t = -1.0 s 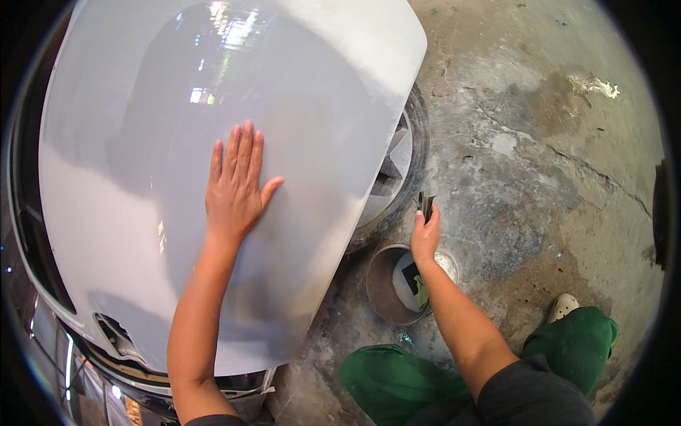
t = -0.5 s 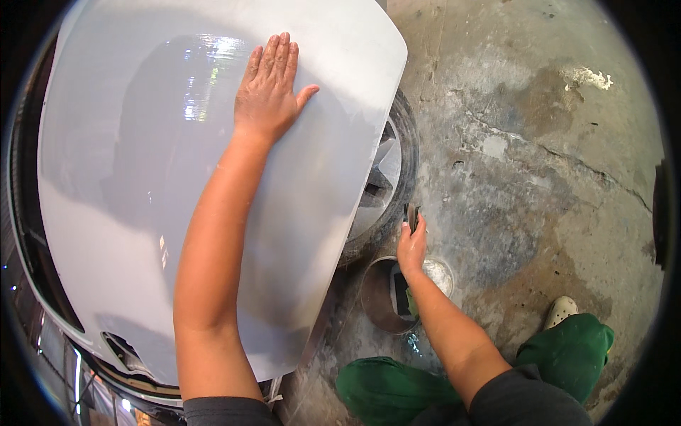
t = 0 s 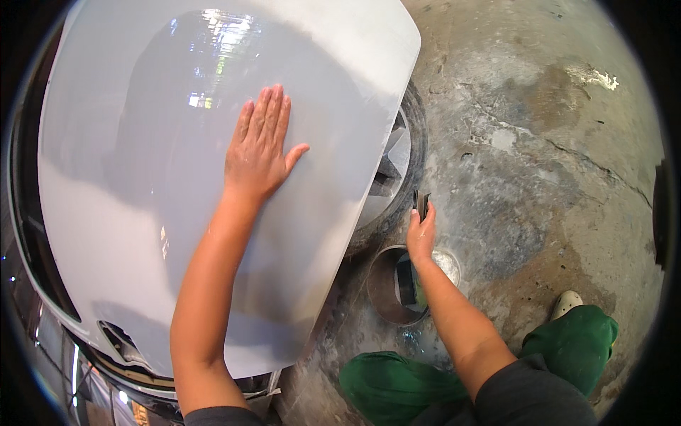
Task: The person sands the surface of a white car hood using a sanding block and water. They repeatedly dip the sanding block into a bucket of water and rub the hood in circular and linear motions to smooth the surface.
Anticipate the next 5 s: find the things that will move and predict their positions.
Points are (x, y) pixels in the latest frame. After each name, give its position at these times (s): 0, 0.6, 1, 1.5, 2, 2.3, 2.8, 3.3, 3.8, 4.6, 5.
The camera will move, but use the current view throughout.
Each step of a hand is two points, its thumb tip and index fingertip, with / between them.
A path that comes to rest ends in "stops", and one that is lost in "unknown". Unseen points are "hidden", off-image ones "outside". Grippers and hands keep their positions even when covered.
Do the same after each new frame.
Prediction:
left hand: (305, 143)/(286, 95) (272, 252)/(251, 217) (295, 232)/(277, 195) unknown

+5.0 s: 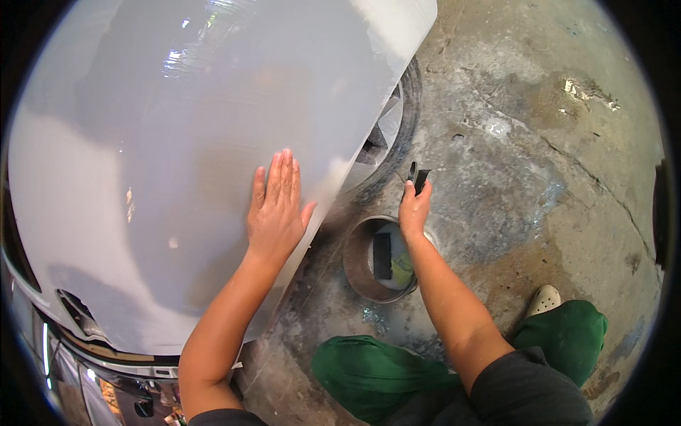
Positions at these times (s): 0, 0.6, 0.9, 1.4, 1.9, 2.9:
black sanding block wrapped in sandpaper: (418, 179) (388, 205) (378, 250) (402, 249) (363, 187) (256, 224)
left hand: (314, 204)/(292, 163) (385, 266)/(378, 269) (392, 284)/(386, 293) (402, 292)/(401, 294) (291, 248)/(297, 242) (229, 144)/(224, 70)
right hand: (410, 182)/(423, 177) (384, 195)/(386, 188) (384, 252)/(386, 249) (413, 262)/(416, 260) (348, 194)/(371, 170) (257, 230)/(253, 206)

